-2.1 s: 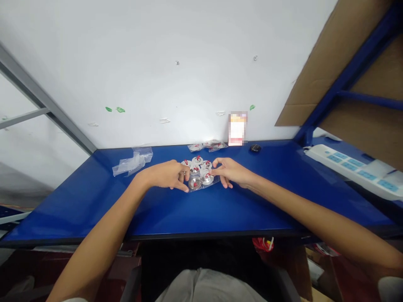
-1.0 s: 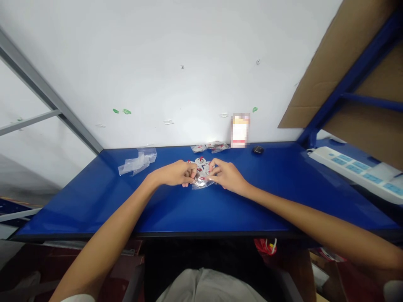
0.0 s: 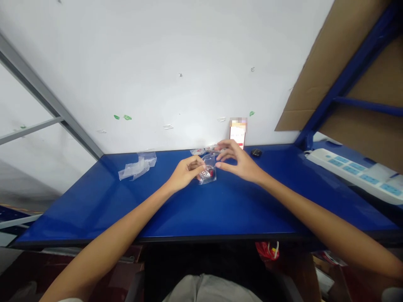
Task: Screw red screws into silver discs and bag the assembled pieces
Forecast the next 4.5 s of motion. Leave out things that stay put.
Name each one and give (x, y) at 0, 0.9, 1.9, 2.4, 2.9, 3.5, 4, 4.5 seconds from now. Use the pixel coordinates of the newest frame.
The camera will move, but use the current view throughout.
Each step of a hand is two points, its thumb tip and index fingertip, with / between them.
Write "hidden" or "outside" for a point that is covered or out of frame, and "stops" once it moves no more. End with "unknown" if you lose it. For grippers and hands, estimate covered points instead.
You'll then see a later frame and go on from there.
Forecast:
left hand: (209, 167)/(205, 169) (204, 163)/(208, 162) (209, 166)/(209, 167) (209, 168)/(209, 167) (208, 171)/(212, 169) (206, 173)/(210, 175) (206, 174)/(211, 171) (210, 170)/(211, 166)
right hand: (216, 165)/(216, 147) (216, 164)/(211, 165) (213, 167)/(210, 163) (213, 167)/(211, 166) (213, 168)/(212, 170) (216, 171)/(210, 173) (214, 179)/(207, 174) (214, 165)/(213, 166)

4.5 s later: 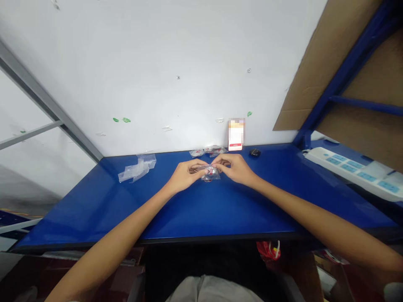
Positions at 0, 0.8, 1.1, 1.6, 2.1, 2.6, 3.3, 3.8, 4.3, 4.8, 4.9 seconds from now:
clear plastic bag with silver discs: (210, 173) (198, 152) (196, 152) (190, 151) stops
clear plastic bag: hidden hidden hidden (146, 164) (174, 153) (203, 164) (210, 174) (208, 173) (208, 169) (216, 166) (216, 168)
left hand: (209, 171)/(210, 167) (193, 152)/(197, 151) (186, 158)/(194, 156) (153, 149)/(156, 145) (169, 147)/(168, 148) (207, 163)/(198, 165) (213, 174)/(212, 175) (213, 177)/(210, 179) (199, 162)/(202, 170) (187, 169)/(192, 164) (188, 169)/(191, 169)
right hand: (213, 165)/(212, 167) (225, 158)/(220, 157) (223, 160)/(218, 159) (226, 160)/(220, 157) (221, 158)/(217, 158) (208, 175)/(206, 151) (207, 178)/(207, 165) (208, 181)/(205, 166) (211, 175)/(209, 165) (217, 175)/(216, 164) (215, 175)/(215, 165)

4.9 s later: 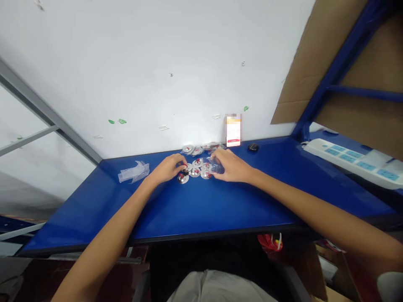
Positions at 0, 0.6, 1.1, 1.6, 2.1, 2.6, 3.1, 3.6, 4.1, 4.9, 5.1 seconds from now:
clear plastic bag: (214, 164) (210, 164) (206, 167) (215, 151) (216, 155) (216, 161) (217, 180) (217, 182) (214, 181) (215, 168) (214, 168)
silver disc with red screw: (187, 167) (193, 159) (202, 166) hidden hidden hidden hidden hidden hidden hidden hidden
silver disc with red screw: hidden hidden hidden (186, 168) (186, 168) (182, 156) (200, 177) (211, 182) hidden hidden hidden
left hand: (186, 167)/(189, 167) (193, 159)/(186, 157) (205, 165)/(197, 164) (180, 152)/(181, 151) (185, 168)/(190, 166) (183, 155)/(179, 154) (205, 179)/(208, 176) (211, 183)/(214, 181) (207, 177)/(214, 179) (182, 180)/(184, 172) (188, 173)/(188, 168)
right hand: (213, 172)/(212, 162) (212, 171)/(211, 161) (208, 175)/(206, 163) (212, 160)/(215, 151) (215, 159)/(214, 154) (216, 163)/(210, 165) (218, 186)/(209, 192) (214, 188)/(211, 193) (214, 184)/(208, 187) (218, 178)/(211, 164) (217, 177)/(211, 165)

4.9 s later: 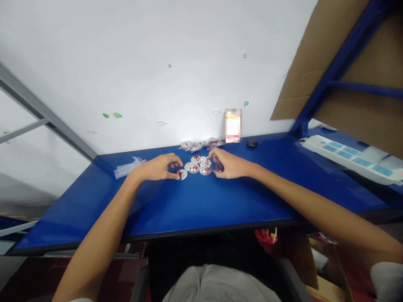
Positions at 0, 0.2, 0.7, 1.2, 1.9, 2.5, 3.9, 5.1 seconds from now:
clear plastic bag: (214, 164) (213, 164) (207, 169) (204, 161) (212, 164) (205, 157) (202, 158) (183, 144)
left hand: (180, 176)/(183, 168) (187, 169)/(187, 164) (206, 165)/(202, 166) (200, 158)/(195, 160) (205, 166)/(208, 152) (202, 159)/(201, 159) (200, 159)/(199, 150) (181, 141)/(183, 141)
right hand: (217, 174)/(211, 160) (217, 173)/(210, 161) (210, 168)/(201, 164) (208, 158)/(208, 154) (211, 155)/(210, 140) (212, 150)/(217, 142) (211, 156)/(205, 156) (217, 146)/(211, 141)

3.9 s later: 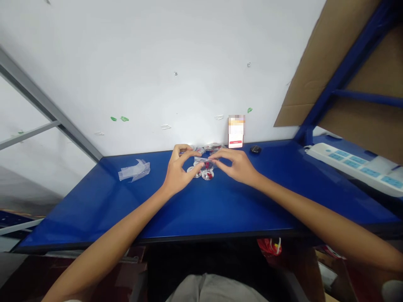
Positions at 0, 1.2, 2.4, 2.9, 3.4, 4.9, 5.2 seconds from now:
clear plastic bag: (205, 163) (186, 148) (178, 153) stops
clear plastic bag: hidden hidden hidden (150, 168) (156, 162) (211, 159) (211, 162)
left hand: (203, 164)/(202, 155) (185, 145)/(186, 145) (168, 142)/(169, 143) (156, 173)/(150, 174) (157, 160)/(161, 157) (203, 169)/(218, 163) (211, 171)/(218, 167)
right hand: (213, 161)/(208, 161) (220, 151)/(214, 146) (224, 157)/(216, 156) (226, 154)/(219, 154) (225, 155)/(217, 154) (213, 168)/(211, 150) (213, 173)/(212, 158)

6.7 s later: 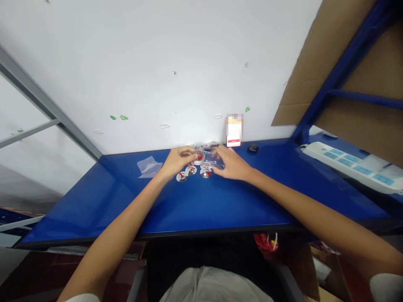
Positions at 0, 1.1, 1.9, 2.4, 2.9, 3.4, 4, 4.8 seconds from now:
clear plastic bag: (210, 159) (210, 167) (210, 165) (209, 164) (210, 164) (208, 160) (214, 165) (217, 166)
silver disc with red screw: (191, 169) (191, 169) (195, 161) (206, 164) hidden hidden hidden hidden
left hand: (200, 156)/(198, 157) (191, 165)/(192, 165) (198, 158)/(192, 155) (207, 161)/(200, 157) (207, 163)/(205, 157) (205, 157)/(204, 162) (184, 178)/(182, 177) (201, 165)/(195, 170)

